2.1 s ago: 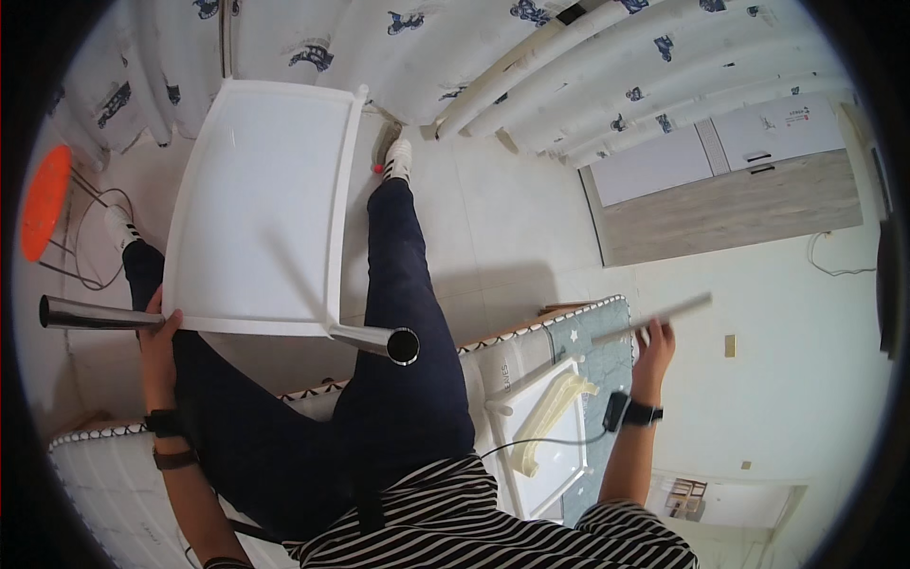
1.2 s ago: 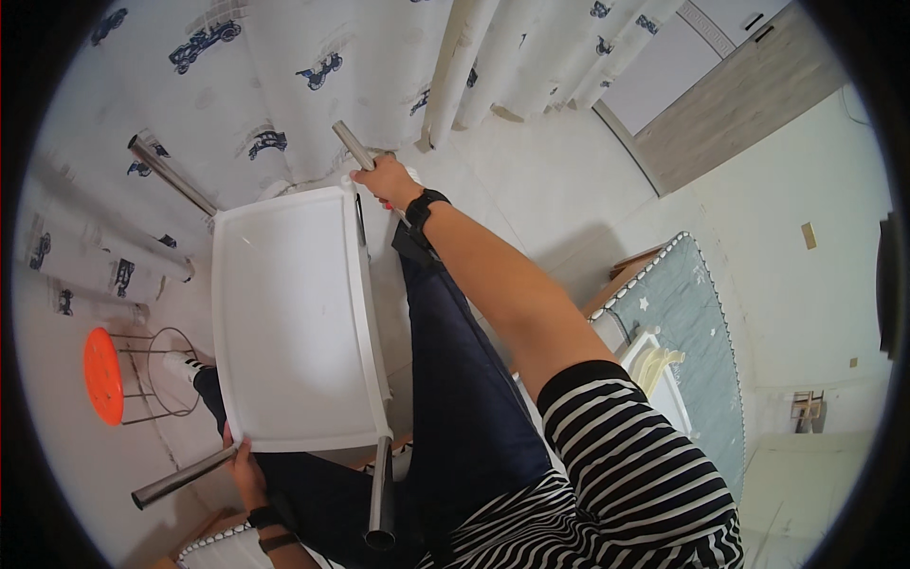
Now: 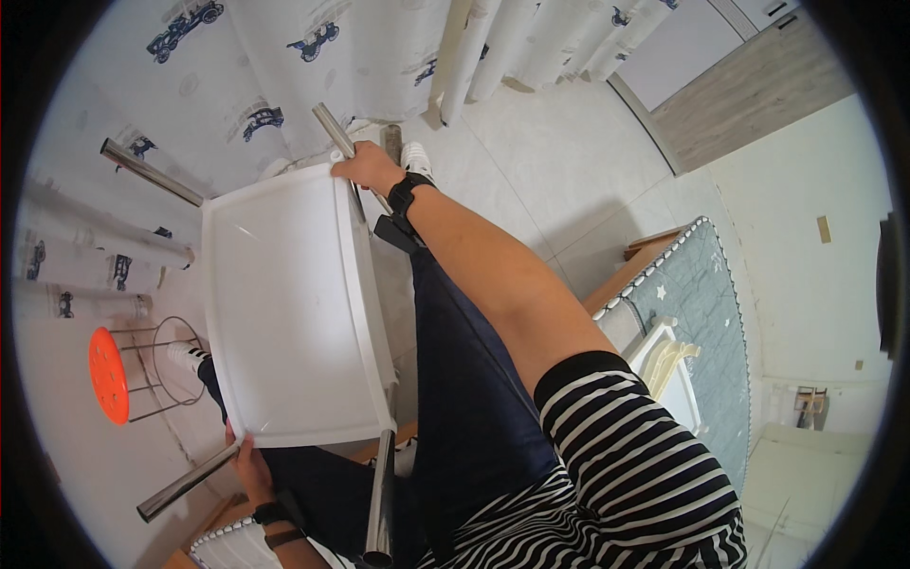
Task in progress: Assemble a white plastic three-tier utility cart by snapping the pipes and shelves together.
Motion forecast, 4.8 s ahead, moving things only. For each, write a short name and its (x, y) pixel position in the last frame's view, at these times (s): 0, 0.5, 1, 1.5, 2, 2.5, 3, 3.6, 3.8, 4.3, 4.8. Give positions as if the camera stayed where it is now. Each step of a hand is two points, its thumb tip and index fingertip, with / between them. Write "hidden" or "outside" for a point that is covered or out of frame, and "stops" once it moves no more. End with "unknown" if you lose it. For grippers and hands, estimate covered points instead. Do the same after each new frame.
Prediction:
steel pipe: (355, 159) (353, 158) (361, 166) (365, 170) (365, 170) (380, 166) (412, 92) (427, 72) (425, 70) (405, 71) (364, 94)
white cart frame with steel posts: (290, 309) (291, 306) (291, 306) (294, 310) (294, 310) (299, 309) (307, 304) stops
left hand: (248, 437)/(233, 418) (248, 436)/(233, 417) (245, 436)/(233, 418) (246, 437)/(231, 418) (246, 435)/(232, 416) (249, 431)/(236, 412) (257, 422)/(245, 407) stops
right hand: (336, 171)/(350, 166) (333, 168)/(350, 166) (336, 172)/(346, 164) (345, 178)/(350, 170) (346, 177)/(354, 171) (356, 181)/(369, 174) (374, 97)/(383, 87) (368, 77)/(378, 74) (358, 70)/(373, 65) (333, 82)/(354, 72) (415, 233)/(416, 232)

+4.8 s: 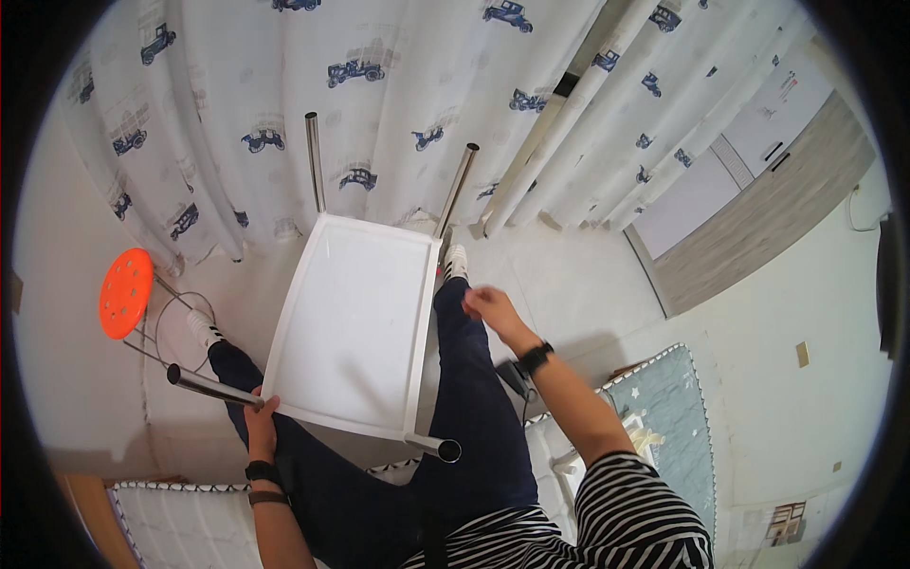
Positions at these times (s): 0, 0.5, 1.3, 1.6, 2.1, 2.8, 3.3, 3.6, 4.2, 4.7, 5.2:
steel pipe: (456, 191) (445, 185) (426, 198) (440, 202) (449, 179) (475, 263) stops
white cart frame with steel posts: (354, 326) (352, 322) (306, 283) (312, 288) (320, 261) (336, 290) stops
pair of cream plastic handles: (641, 441) (641, 441) (641, 441) (641, 441) (641, 441) (621, 468) (662, 433) (669, 449) stops
left hand: (275, 400)/(266, 386) (307, 419)/(286, 413) (241, 359)/(221, 346) (273, 401)/(250, 377) (280, 348)/(255, 336) (240, 371)/(229, 352) (245, 380)/(229, 364) (247, 374)/(236, 368) (244, 373)/(247, 374) (239, 369)/(244, 369) (253, 375)/(245, 375)
right hand: (467, 296)/(465, 298) (484, 399)/(483, 397) (483, 389)/(480, 389) (485, 387)/(482, 388) (485, 386)/(483, 386) (628, 453)/(657, 448) (642, 467)/(671, 449) (670, 478)/(700, 451) (575, 533)/(572, 544) (556, 524)/(550, 534) (599, 524)/(583, 522)

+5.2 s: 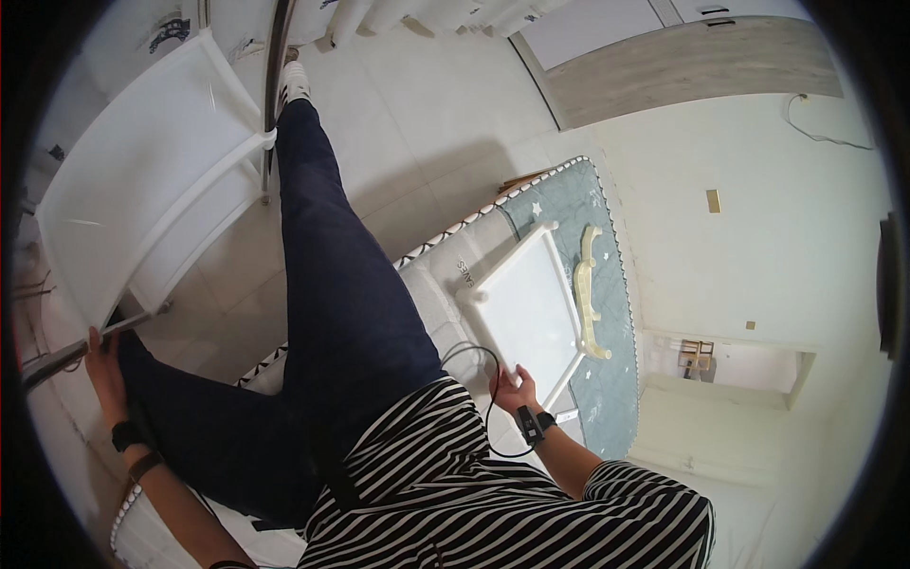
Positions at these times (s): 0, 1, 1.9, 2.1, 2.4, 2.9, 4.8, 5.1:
white plastic shelf tray: (526, 316) (615, 154) (419, 35) (230, 89) (110, 49) hidden hidden hidden
left hand: (104, 330)/(102, 332) (96, 365)/(99, 352) (112, 393)/(120, 376) unknown
right hand: (518, 367)/(500, 367) (616, 238)/(606, 220) (516, 262)/(480, 220) (345, 347)/(331, 294) (218, 336)/(204, 274) unknown

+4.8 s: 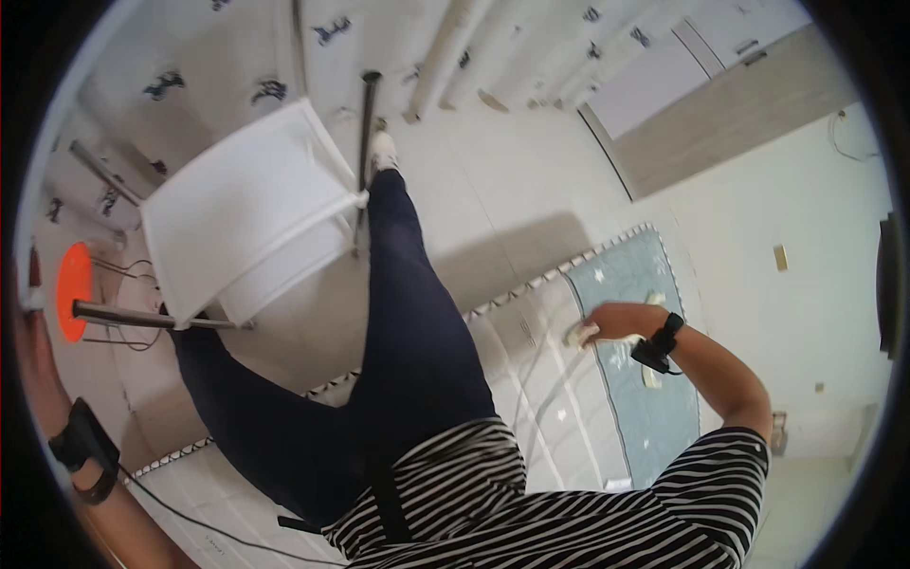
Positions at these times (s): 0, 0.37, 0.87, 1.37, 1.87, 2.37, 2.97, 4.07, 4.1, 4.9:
white plastic shelf tray: hidden hidden hidden hidden hidden (73, 113) (114, 128) (141, 108) (76, 359) (76, 359)
right hand: (605, 342)/(604, 329) outside outside outside outside outside (372, 50)/(369, 41) (395, 173)/(405, 158) (390, 195)/(401, 180) (388, 264)/(403, 235)

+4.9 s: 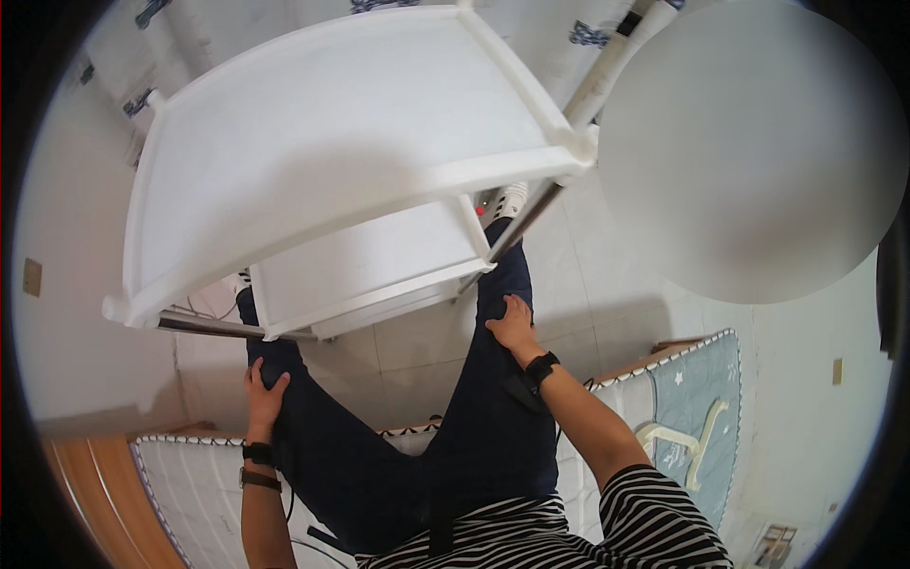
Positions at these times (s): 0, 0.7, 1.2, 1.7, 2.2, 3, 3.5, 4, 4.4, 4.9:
left hand: (285, 376)/(260, 357) (288, 516)/(292, 512) outside outside outside outside outside outside outside (237, 544)/(224, 524)
right hand: (489, 325)/(509, 298) (504, 295)/(516, 274) (455, 286)/(455, 272) (265, 428)/(271, 416) (332, 539)/(322, 528) outside (337, 568)/(336, 557) (498, 402)/(507, 397) (573, 458)/(571, 449) (541, 482)/(546, 491)

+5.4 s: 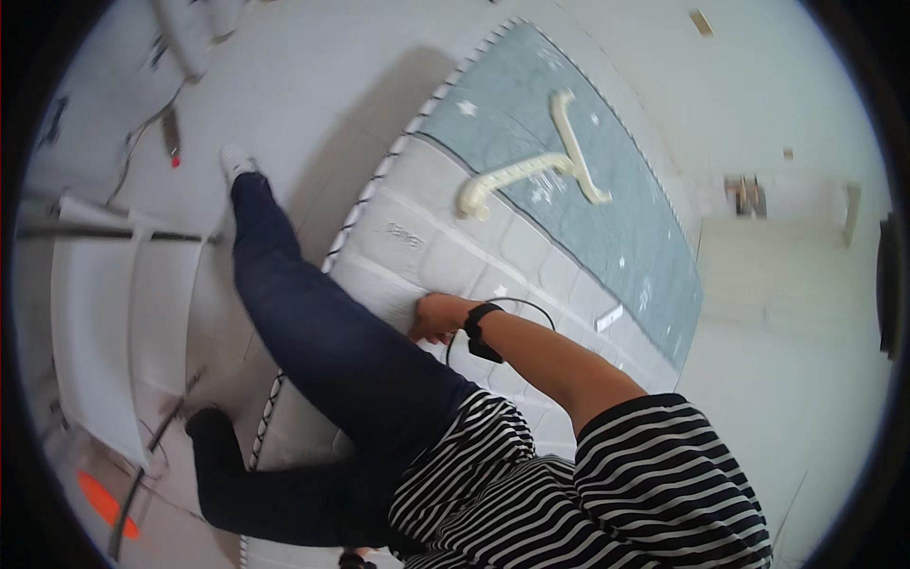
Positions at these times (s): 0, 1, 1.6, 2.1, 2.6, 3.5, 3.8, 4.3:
left hand: (347, 550)/(334, 537) (388, 530)/(384, 535) (388, 529)/(383, 537) (391, 527)/(387, 531) (390, 528)/(386, 534) (388, 529)/(384, 536) (387, 530)/(381, 533) (308, 538)/(319, 537)
right hand: (413, 340)/(438, 341) (438, 319)/(452, 324) (429, 316)/(453, 323) (423, 313)/(440, 319) (434, 310)/(451, 315) (432, 313)/(452, 320) (434, 319)/(452, 325) (511, 227)/(500, 235)

